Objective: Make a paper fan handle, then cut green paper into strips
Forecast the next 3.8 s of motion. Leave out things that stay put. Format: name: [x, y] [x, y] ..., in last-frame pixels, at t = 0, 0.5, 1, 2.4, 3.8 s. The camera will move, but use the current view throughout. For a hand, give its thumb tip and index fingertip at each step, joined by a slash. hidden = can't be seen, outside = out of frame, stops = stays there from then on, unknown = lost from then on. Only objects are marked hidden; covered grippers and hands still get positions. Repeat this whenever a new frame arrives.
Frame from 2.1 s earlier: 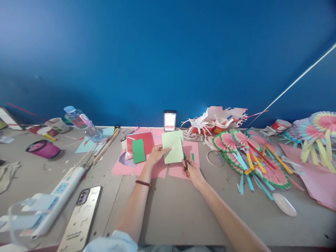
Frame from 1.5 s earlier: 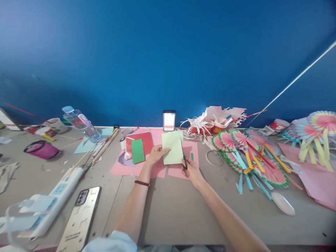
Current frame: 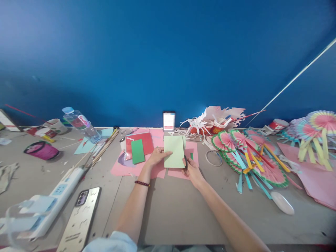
light green paper sheet: [174, 151] [174, 151] [174, 152] [174, 152] [162, 142]
left hand: [173, 153]/[171, 154] [174, 153]/[172, 154] [173, 153]/[172, 154] [173, 154]/[172, 155] [162, 142]/[160, 142]

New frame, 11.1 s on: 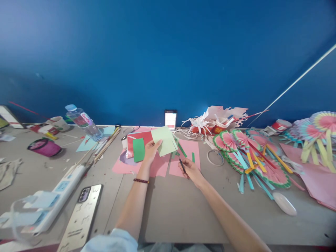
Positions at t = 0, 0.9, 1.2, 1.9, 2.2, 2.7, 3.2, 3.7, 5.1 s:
light green paper sheet: [165, 141] [164, 140] [165, 142] [168, 144] [169, 145] stops
left hand: [162, 141]/[161, 140] [163, 141]/[162, 141] [163, 141]/[162, 141] [166, 143]/[165, 142] [168, 144]/[167, 144] stops

